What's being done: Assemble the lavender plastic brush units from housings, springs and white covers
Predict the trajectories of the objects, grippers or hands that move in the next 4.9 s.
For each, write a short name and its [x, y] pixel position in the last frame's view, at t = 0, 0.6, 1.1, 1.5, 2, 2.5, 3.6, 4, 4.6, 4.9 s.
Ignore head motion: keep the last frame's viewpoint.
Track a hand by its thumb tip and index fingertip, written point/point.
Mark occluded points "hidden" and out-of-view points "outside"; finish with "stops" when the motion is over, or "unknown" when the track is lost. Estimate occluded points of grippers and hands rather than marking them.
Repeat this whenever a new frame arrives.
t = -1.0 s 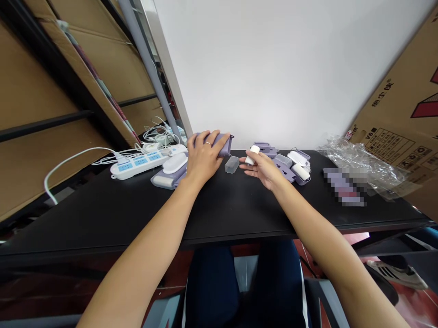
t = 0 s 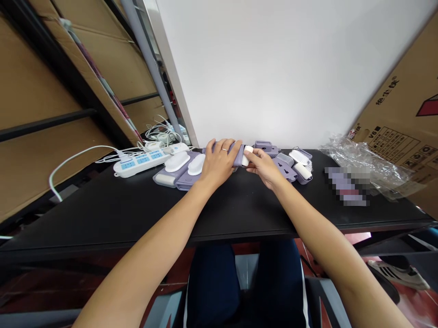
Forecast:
lavender brush housing: [231, 154] [230, 155] [231, 155] [230, 154] [232, 153] [231, 151] [229, 161] stops
white roller head: [247, 156] [247, 155] [246, 155] [246, 155] [246, 155] [238, 144] [231, 138] stops
left hand: [232, 162]/[240, 141] [232, 163]/[240, 141] [232, 162]/[240, 141] [230, 161]/[240, 141] [232, 158]/[241, 141] [238, 158]/[232, 134] [224, 135]/[241, 145] [227, 137]/[242, 146] stops
right hand: [245, 150]/[247, 153] [244, 151]/[244, 152] [244, 151]/[243, 155] [243, 153]/[239, 154] [243, 153]/[239, 154] [246, 149]/[242, 138] [228, 189]/[236, 136] [228, 188]/[236, 137] [226, 187]/[231, 146] [227, 186]/[231, 146]

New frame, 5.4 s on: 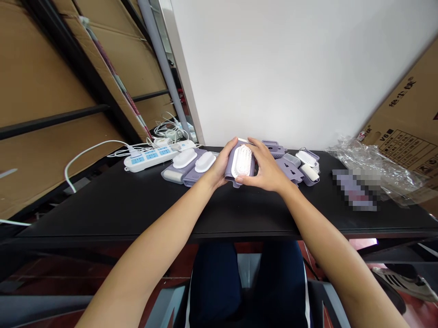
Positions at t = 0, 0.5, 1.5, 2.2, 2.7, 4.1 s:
white roller head: [243, 140] [242, 139] [236, 136] [234, 132] [230, 133] [242, 139]
white oval brush pad: [242, 162] [243, 162] [246, 159] [259, 150] [245, 156] [247, 159]
left hand: [238, 137]/[251, 147] [237, 136]/[249, 147] [240, 141]/[236, 134] [234, 133]/[237, 141] [229, 131]/[233, 136] [237, 134]/[252, 148]
right hand: [233, 184]/[239, 145] [235, 183]/[239, 145] [239, 171]/[246, 163] [250, 155]/[252, 149] [243, 165]/[244, 162] [237, 180]/[246, 133]

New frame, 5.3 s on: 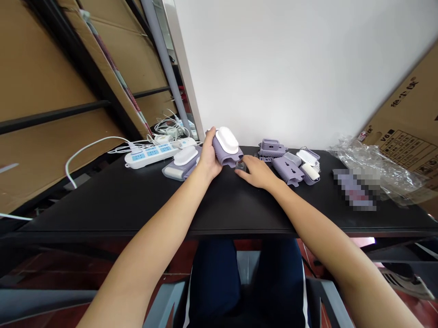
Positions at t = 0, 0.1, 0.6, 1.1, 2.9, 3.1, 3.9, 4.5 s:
lavender brush housing: [228, 150] [227, 150] [227, 142] [240, 151] hidden [236, 157] [235, 163] [240, 165]
white roller head: [213, 132] [210, 132] [227, 132] [246, 146] hidden hidden hidden hidden
white oval brush pad: [233, 141] [232, 140] [237, 141] hidden hidden [237, 148] [233, 156] [240, 158]
clear plastic cap: [241, 167] [243, 165] [242, 167] [263, 144] hidden hidden hidden hidden
metal coil spring: hidden hidden hidden hidden [257, 157] [257, 157] [252, 174] [257, 164]
small lavender pusher plate: hidden hidden [265, 160] [265, 160] [265, 160] hidden hidden [260, 177]
right hand: [236, 171]/[238, 164] [236, 170]/[242, 167] [238, 176]/[239, 159] [262, 143]/[263, 131] [285, 137]/[280, 140] [265, 156]/[264, 152] [255, 174]/[252, 174] [257, 168]/[254, 162]

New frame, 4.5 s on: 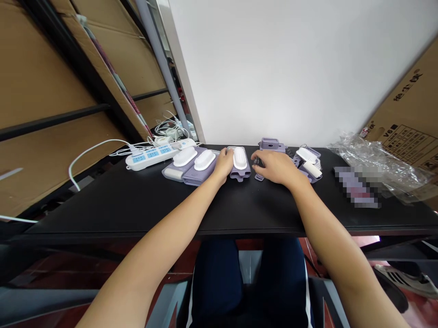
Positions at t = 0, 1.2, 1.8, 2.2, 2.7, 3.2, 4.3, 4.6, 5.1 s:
metal coil spring: [256, 163] [257, 156] [264, 145] [262, 152] [262, 151] [262, 152] hidden hidden [271, 178]
small lavender pusher plate: [259, 176] [253, 140] [253, 142] [252, 140] [255, 143] stops
left hand: [231, 148]/[233, 149] [252, 144]/[259, 146] [245, 148]/[249, 145] [245, 147]/[247, 146] [248, 150]/[250, 145] stops
right hand: [256, 167]/[253, 161] [254, 153]/[249, 144] [260, 147]/[262, 143] [252, 152]/[254, 148] [254, 151]/[253, 150] [255, 152]/[253, 152] [254, 145]/[254, 156] stops

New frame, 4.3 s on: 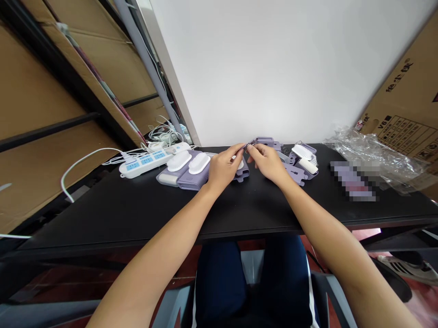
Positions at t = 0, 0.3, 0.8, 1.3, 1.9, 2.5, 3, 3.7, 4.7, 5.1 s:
metal coil spring: hidden hidden [266, 178] [266, 178] [266, 178] [266, 178] [265, 178] [259, 177] [232, 156] [234, 145]
small lavender pusher plate: [249, 144] [249, 144] [249, 144] [248, 145] [249, 144] [248, 144] [247, 145] [247, 145] [221, 134] [214, 137]
left hand: [241, 152]/[245, 146] [241, 152]/[245, 145] [241, 151]/[246, 145] [242, 151]/[245, 147] [241, 151]/[245, 147] [242, 152]/[245, 147] [241, 150]/[243, 147] [243, 151]/[244, 144] [223, 137]/[221, 132] [223, 137]/[217, 135]
right hand: [247, 145]/[248, 156] [246, 144]/[246, 155] [249, 142]/[246, 154] [249, 142]/[246, 154] [249, 141]/[245, 154] [249, 140]/[246, 153] [248, 142]/[244, 154] [248, 141]/[245, 156] [276, 149]/[277, 146] [265, 145]/[263, 137]

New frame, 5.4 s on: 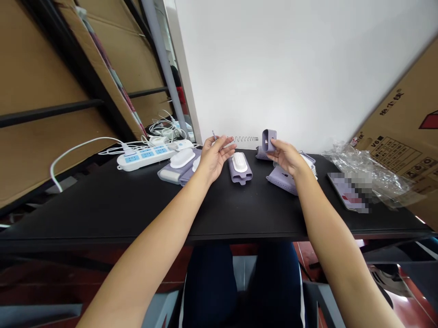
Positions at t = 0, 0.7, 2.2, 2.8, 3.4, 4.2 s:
lavender brush housing: [240, 169] [240, 169] [240, 169] [246, 173] [248, 170] [241, 147]
white oval brush pad: [240, 162] [240, 162] [240, 162] [245, 168] [246, 165] [237, 144]
metal coil spring: [240, 138] [244, 142] [245, 146] [268, 136] stops
small lavender pusher plate: [214, 136] [221, 138] [223, 141] [254, 135] [256, 139] [256, 142]
lavender end cap: [269, 140] [267, 142] [265, 144] [293, 138] stops
left hand: [227, 135]/[220, 138] [235, 139]/[224, 141] [237, 144]/[234, 142] [246, 158]/[245, 156] [246, 180]/[245, 153] [241, 160]/[231, 139]
right hand: [269, 140]/[268, 142] [267, 142]/[266, 143] [260, 144]/[260, 140] [290, 135]/[287, 137] stops

